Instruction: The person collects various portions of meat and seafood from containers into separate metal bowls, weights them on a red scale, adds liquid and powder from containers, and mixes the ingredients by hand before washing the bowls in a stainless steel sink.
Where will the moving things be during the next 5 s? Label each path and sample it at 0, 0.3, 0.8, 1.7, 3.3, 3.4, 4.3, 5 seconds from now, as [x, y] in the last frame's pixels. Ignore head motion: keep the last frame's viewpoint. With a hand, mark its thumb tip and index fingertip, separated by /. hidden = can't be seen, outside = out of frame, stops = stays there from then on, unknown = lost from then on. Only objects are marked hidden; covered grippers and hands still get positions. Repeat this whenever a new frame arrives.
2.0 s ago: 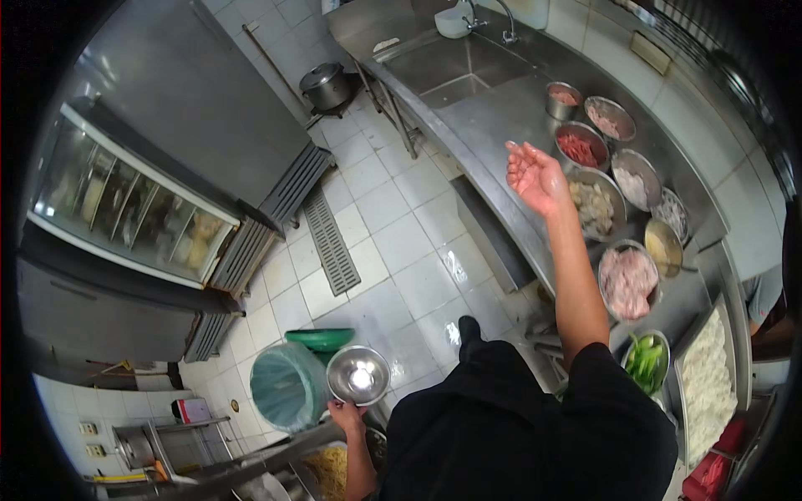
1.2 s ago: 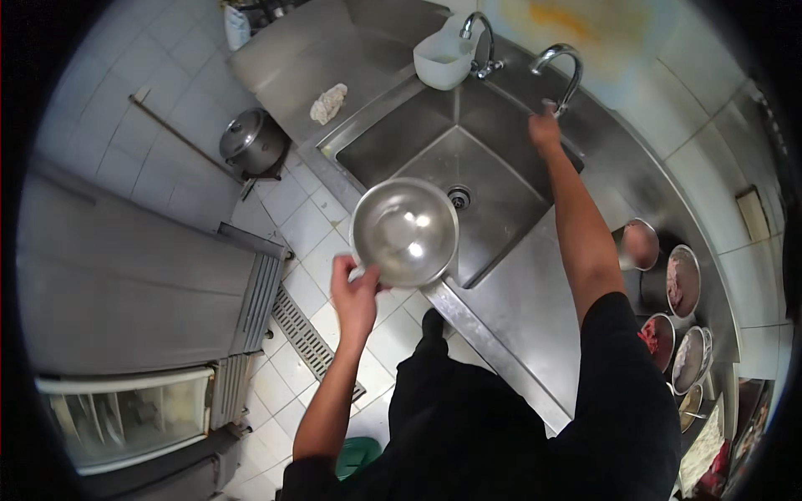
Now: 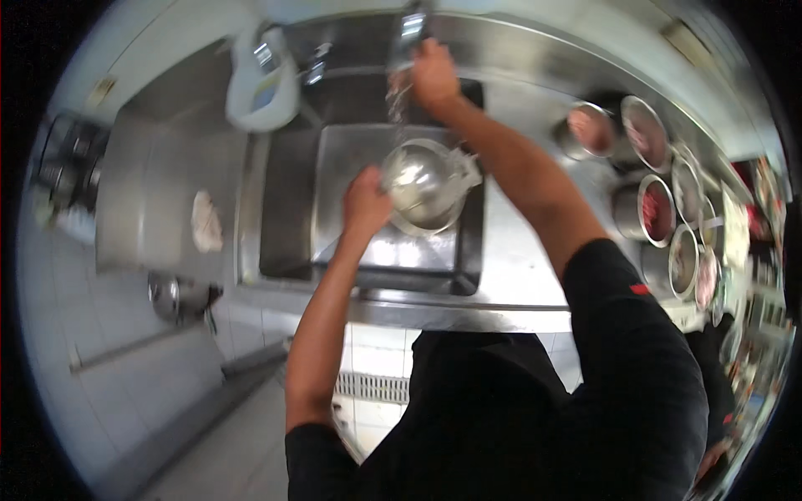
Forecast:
steel mixing bowl: [424, 185] [403, 251] [447, 221] [666, 325] stops
large raw chicken piece: hidden hidden hidden [700, 267] [718, 277] [721, 278] [701, 276] [700, 281]
left hand: [382, 192]/[376, 186] [382, 269]/[391, 253] [403, 253]/[401, 240] [648, 333]/[647, 328] [655, 343]/[652, 342] [654, 343]/[652, 342] [656, 337]/[652, 337] [658, 336]/[654, 337]
right hand: [413, 66]/[418, 59] [412, 101]/[421, 95] [697, 249]/[704, 242] [694, 260]/[698, 242] [714, 265]/[712, 251] [718, 264]/[716, 251] [691, 269]/[696, 243] [685, 269]/[689, 254]

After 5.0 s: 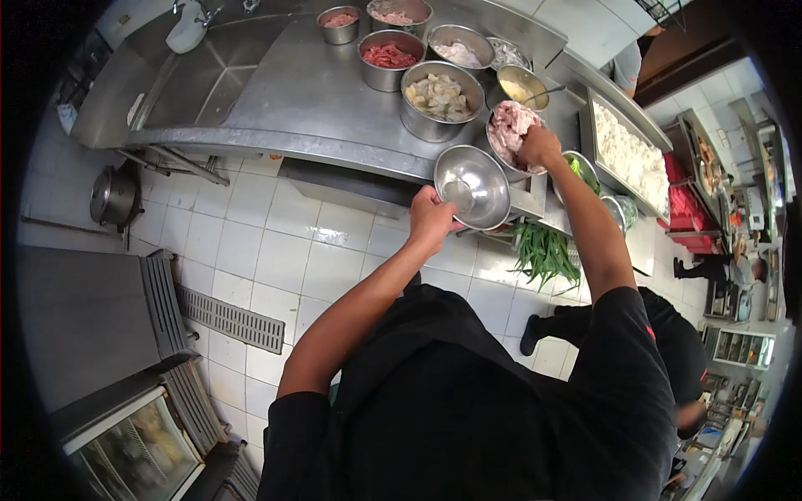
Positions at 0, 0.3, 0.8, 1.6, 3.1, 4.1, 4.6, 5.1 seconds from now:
steel mixing bowl: [471, 187] [474, 188] [471, 188] [471, 193] [568, 466] [630, 483] stops
raw chicken piece: [529, 150] [549, 145] [463, 198] [467, 197] [562, 456] [629, 477] stops
left hand: [455, 208]/[443, 203] [462, 208]/[449, 203] [455, 208]/[443, 205] [460, 222]/[450, 223] [587, 468]/[582, 476] [638, 468]/[637, 470] stops
right hand: [522, 152]/[529, 140] [550, 142]/[549, 135] [519, 156]/[532, 141] [537, 139]/[535, 129] [468, 426]/[465, 432] [502, 405]/[499, 409] [518, 405]/[515, 408] [527, 421]/[525, 423]

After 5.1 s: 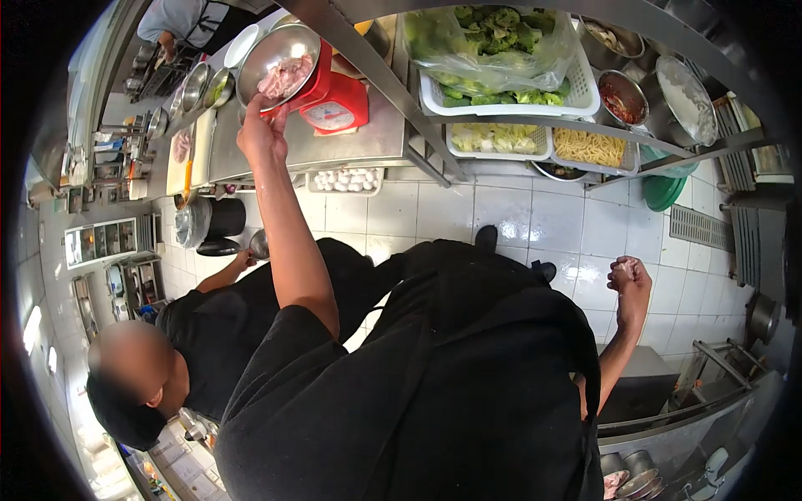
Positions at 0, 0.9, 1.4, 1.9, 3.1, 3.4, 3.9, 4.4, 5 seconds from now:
steel mixing bowl: [278, 68] [279, 67] [279, 67] [265, 73] [705, 219] [715, 288] [733, 345] [731, 373] [728, 393]
raw chicken piece: [283, 79] [282, 76] [282, 76] [269, 78] [697, 217] [708, 270] [731, 332] [730, 360] [718, 384]
left hand: [261, 95]/[265, 98] [241, 142]/[243, 146] [236, 110]/[239, 122] [242, 102]/[241, 106] [693, 208]/[689, 197] [713, 272]/[715, 262] [734, 331]/[737, 323] [732, 358]/[736, 351] [730, 377]/[734, 373]
right hand: [618, 268]/[617, 261] [487, 167]/[487, 153] [615, 248]/[611, 244] [668, 136]/[673, 124] [718, 220]/[717, 204] [709, 285]/[722, 271] [731, 344]/[740, 343] [730, 369]/[738, 369] [718, 380]/[723, 380]

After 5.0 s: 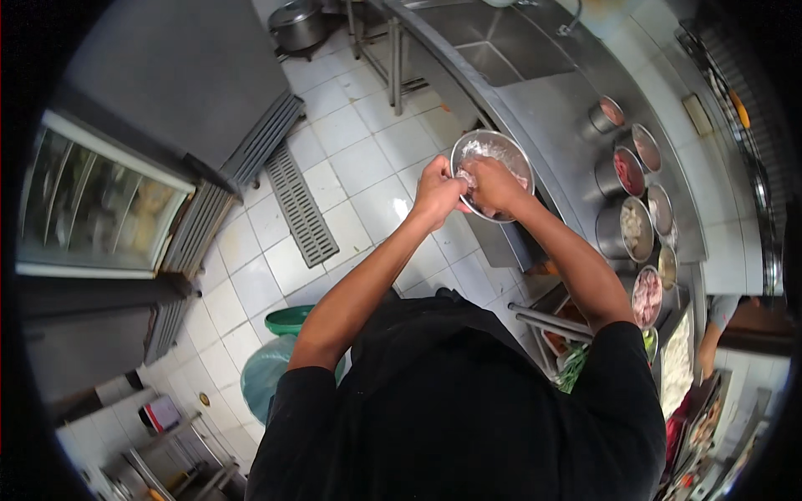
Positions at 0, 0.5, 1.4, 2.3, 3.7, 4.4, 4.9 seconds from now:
steel mixing bowl: [491, 175] [469, 163] [329, 218] [313, 342] [299, 397] [307, 398] [309, 395]
translucent squeeze bottle: hidden hidden hidden hidden outside [375, 500] outside
raw chicken piece: [476, 175] [460, 157] [328, 217] [317, 340] [305, 396] [313, 396] [313, 398]
left hand: [465, 187]/[454, 178] [448, 179]/[435, 172] [334, 246]/[321, 256] [331, 404]/[321, 409] outside [399, 497]/[362, 500] outside
right hand: [474, 188]/[465, 167] [471, 172]/[473, 142] [328, 190]/[305, 181] [311, 309]/[301, 298] [303, 376]/[309, 376] [301, 367]/[308, 364] [323, 385]/[320, 385]

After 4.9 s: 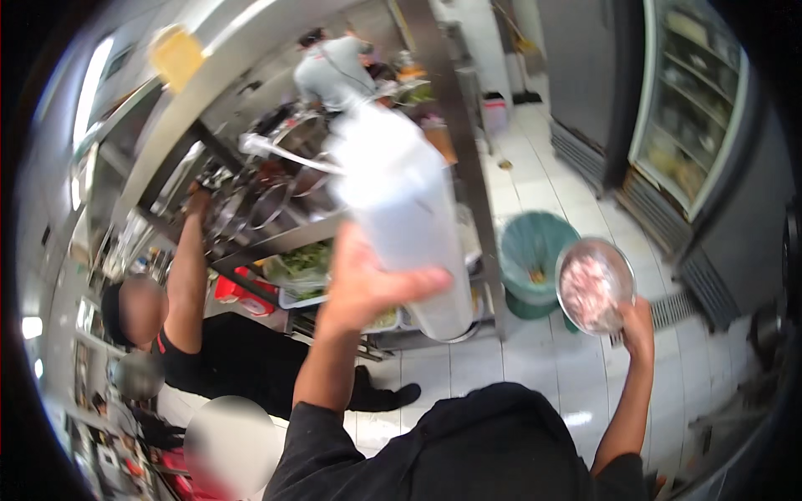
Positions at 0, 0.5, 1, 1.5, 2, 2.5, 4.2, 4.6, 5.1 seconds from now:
steel mixing bowl: [595, 286] [579, 312] [587, 325] [570, 335] [548, 353] [440, 349] [411, 342] [434, 421] [414, 482]
translucent squeeze bottle: [403, 219] [118, 108] [131, 123] hidden hidden hidden hidden hidden hidden
raw chicken piece: [588, 287] [574, 315] [583, 324] [566, 337] [539, 342] [444, 348] [419, 336] [437, 407] [422, 472]
left hand: [429, 270]/[410, 198] [121, 82]/[104, 102] [133, 135]/[128, 141] [539, 347]/[532, 339] [526, 365]/[518, 357] [425, 360]/[414, 357] [400, 347]/[398, 340] [407, 410]/[407, 403] [397, 462]/[402, 456]
right hand: [615, 304]/[609, 300] [598, 340]/[594, 334] [611, 348]/[607, 340] [600, 323]/[614, 313] [553, 347]/[556, 325] [459, 356]/[451, 335] [431, 337]/[426, 318] [435, 410]/[449, 400] [433, 476]/[446, 481]

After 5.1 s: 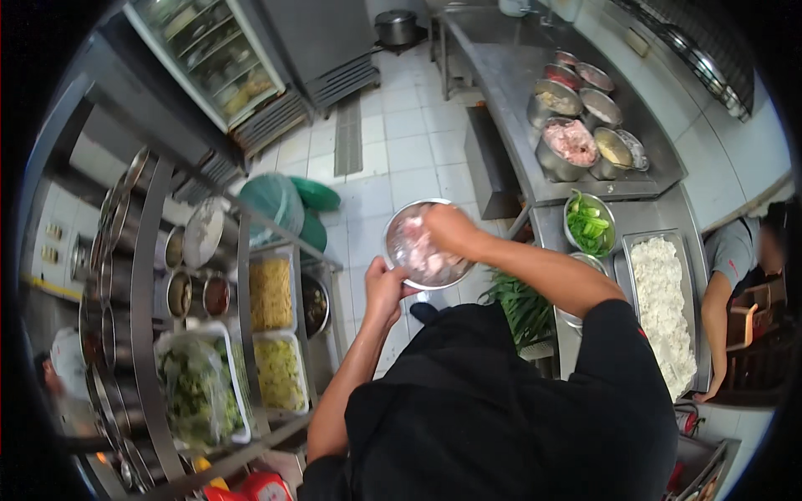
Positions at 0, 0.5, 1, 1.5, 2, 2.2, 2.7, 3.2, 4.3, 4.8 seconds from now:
steel mixing bowl: [429, 244] [428, 288] [380, 288] [542, 275] [594, 493] outside outside outside hidden outside
raw chicken piece: [425, 252] [426, 294] [373, 293] [526, 267] [599, 475] outside outside outside hidden outside
left hand: [407, 269]/[399, 265] [413, 309]/[401, 309] [379, 313]/[369, 314] [504, 286]/[504, 276] [594, 476]/[601, 472] outside outside outside unknown
right hand: [426, 236]/[429, 221] [427, 280]/[420, 263] [387, 295]/[366, 271] [532, 292]/[536, 282] [591, 485]/[598, 481] outside outside outside unknown

